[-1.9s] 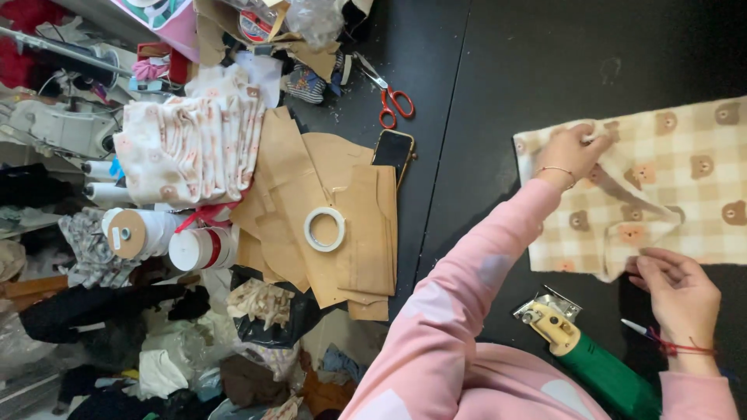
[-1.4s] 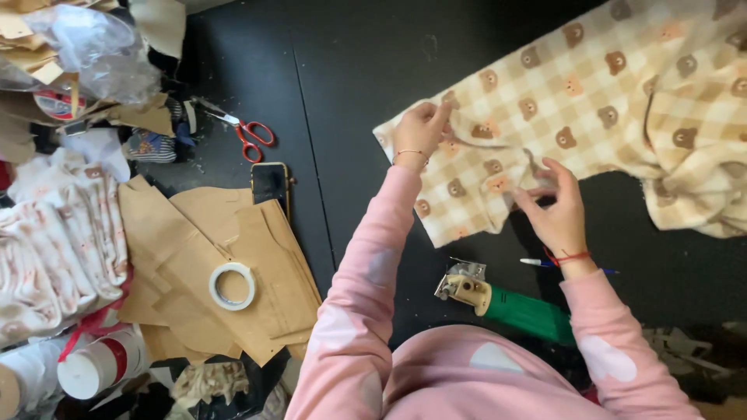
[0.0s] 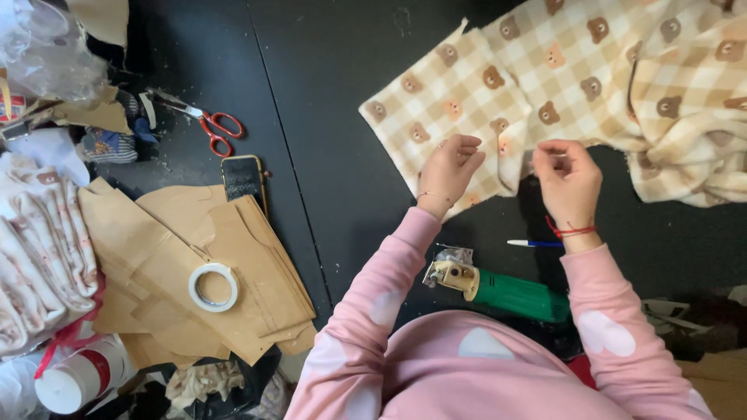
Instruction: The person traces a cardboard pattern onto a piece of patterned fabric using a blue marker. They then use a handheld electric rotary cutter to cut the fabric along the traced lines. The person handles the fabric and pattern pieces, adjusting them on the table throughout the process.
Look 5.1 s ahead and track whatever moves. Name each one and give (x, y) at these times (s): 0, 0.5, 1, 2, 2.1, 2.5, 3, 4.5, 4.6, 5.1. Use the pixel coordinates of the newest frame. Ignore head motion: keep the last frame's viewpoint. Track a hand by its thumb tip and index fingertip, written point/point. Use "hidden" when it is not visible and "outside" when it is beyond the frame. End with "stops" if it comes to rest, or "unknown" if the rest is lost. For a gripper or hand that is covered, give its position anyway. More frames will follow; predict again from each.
beige checked bear-print fabric: (549, 99) (549, 98) (561, 95) (449, 111) stops
blue marker with white cap: (543, 244) (543, 244) (543, 244) (340, 289) (323, 293) (256, 308) (245, 318) (487, 165) (513, 140) (498, 112)
small cardboard sleeve pattern: hidden hidden hidden hidden hidden (180, 342) (190, 351) (419, 171) (437, 121) (436, 113)
left hand: (483, 155)/(477, 145) (457, 207)/(451, 200) (444, 197)/(432, 191) (282, 311)/(281, 310) (243, 339)/(239, 341) (229, 335)/(211, 335) (208, 359)/(202, 364) (377, 189)/(381, 172) (390, 147)/(394, 131) (402, 133)/(370, 107)
right hand: (531, 155)/(534, 149) (550, 139)/(560, 131) (572, 146)/(570, 135) unknown

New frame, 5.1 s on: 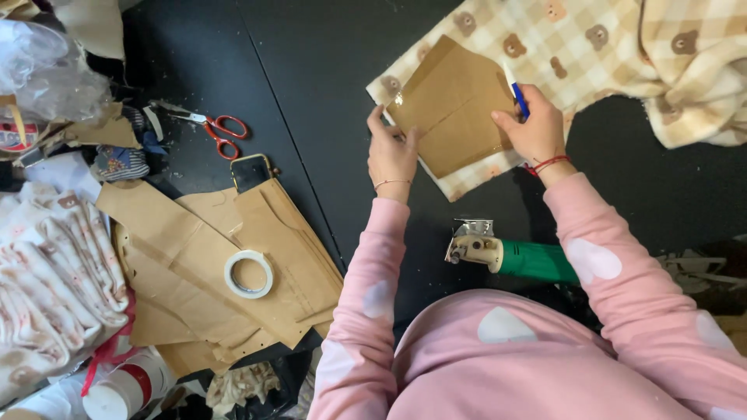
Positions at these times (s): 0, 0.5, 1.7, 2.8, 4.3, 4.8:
beige checked bear-print fabric: (566, 58) (566, 66) (560, 75) (533, 86) stops
blue marker with white cap: (517, 93) (501, 161) (454, 159) (499, 96) (500, 103) (507, 106)
small cardboard sleeve pattern: (451, 107) (458, 89) (458, 89) (428, 105) (434, 116) (436, 116)
left hand: (419, 130)/(384, 109) (397, 101)/(382, 83) (371, 75)/(370, 76) (394, 143)/(370, 131) (403, 153)/(404, 123) (430, 158)/(412, 119)
right hand: (496, 113)/(514, 90) (496, 157)/(505, 153) (454, 172)/(465, 162) (485, 113)/(489, 112) (478, 125)/(493, 120) (489, 126)/(504, 119)

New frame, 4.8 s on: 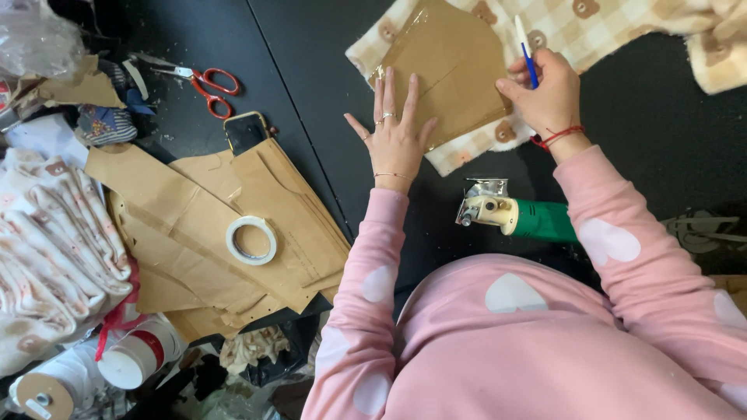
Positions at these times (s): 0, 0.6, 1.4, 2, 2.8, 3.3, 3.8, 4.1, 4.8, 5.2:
beige checked bear-print fabric: (560, 29) (561, 30) (515, 23) (482, 46) outside stops
blue marker with white cap: (528, 56) (539, 66) (500, 83) (519, 69) (511, 65) (479, 101) (449, 135) (351, 187) (355, 237) (305, 232)
small cardboard sleeve pattern: (444, 72) (440, 70) (428, 68) (426, 67) (423, 76) (367, 99) (321, 118) (275, 205) (256, 219) hidden
bunch of large cardboard sleeve patterns: hidden hidden hidden hidden hidden (216, 269) (216, 269) (223, 272) (168, 308) (268, 205)
left hand: (434, 120)/(415, 76) (452, 132)/(419, 75) (447, 129)/(416, 74) (441, 123)/(405, 76) (442, 125)/(409, 76) (378, 205)/(339, 184) (255, 330)/(251, 328) (264, 323)/(257, 329) (200, 357)/(188, 358) (293, 345)/(273, 334)
right hand: (504, 81)/(522, 73) (513, 93)/(527, 77) (486, 102)/(498, 96) (496, 90)/(506, 81) (494, 88)/(511, 84) unknown

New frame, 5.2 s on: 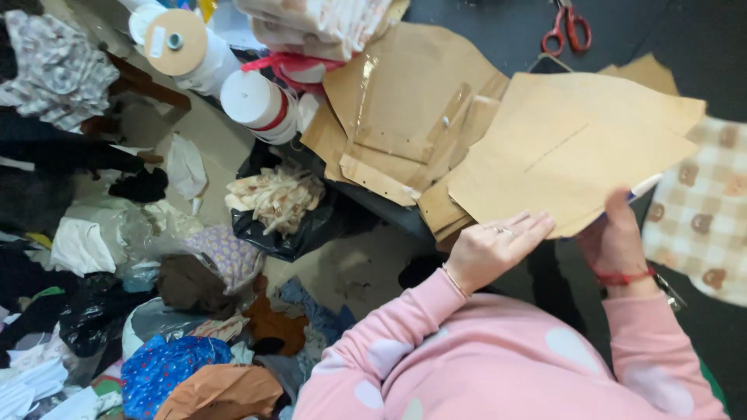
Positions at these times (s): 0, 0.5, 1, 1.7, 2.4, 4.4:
blue marker with white cap: (624, 201) (601, 223) (601, 218) (581, 218) (581, 218) outside
small cardboard sleeve pattern with taped edges: (411, 99) (411, 99) (411, 99) (411, 99) (524, 154) outside
bunch of large cardboard sleeve patterns: (574, 152) (545, 160) (553, 154) (538, 151) (576, 136) outside
left hand: (527, 240)/(549, 218) (525, 222)/(542, 210) (520, 189)/(524, 170) (388, 162)/(369, 156) (487, 205)/(503, 195) outside
right hand: (617, 185)/(578, 179) (626, 199)/(589, 203) (581, 214)/(585, 210) (568, 211)/(569, 212) (567, 212)/(569, 215) outside

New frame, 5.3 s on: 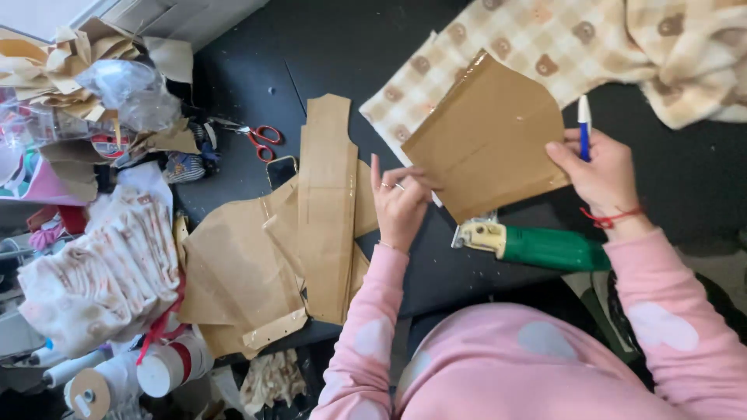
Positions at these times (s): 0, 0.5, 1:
blue marker with white cap: (584, 132) (516, 97) (527, 115)
small cardboard sleeve pattern with taped edges: (488, 138) (444, 106) (448, 111)
left hand: (425, 187)/(423, 199) (399, 144)/(407, 143) (453, 152)/(442, 116)
right hand: (552, 147)/(558, 138) (496, 115)/(510, 106) (510, 136)/(520, 128)

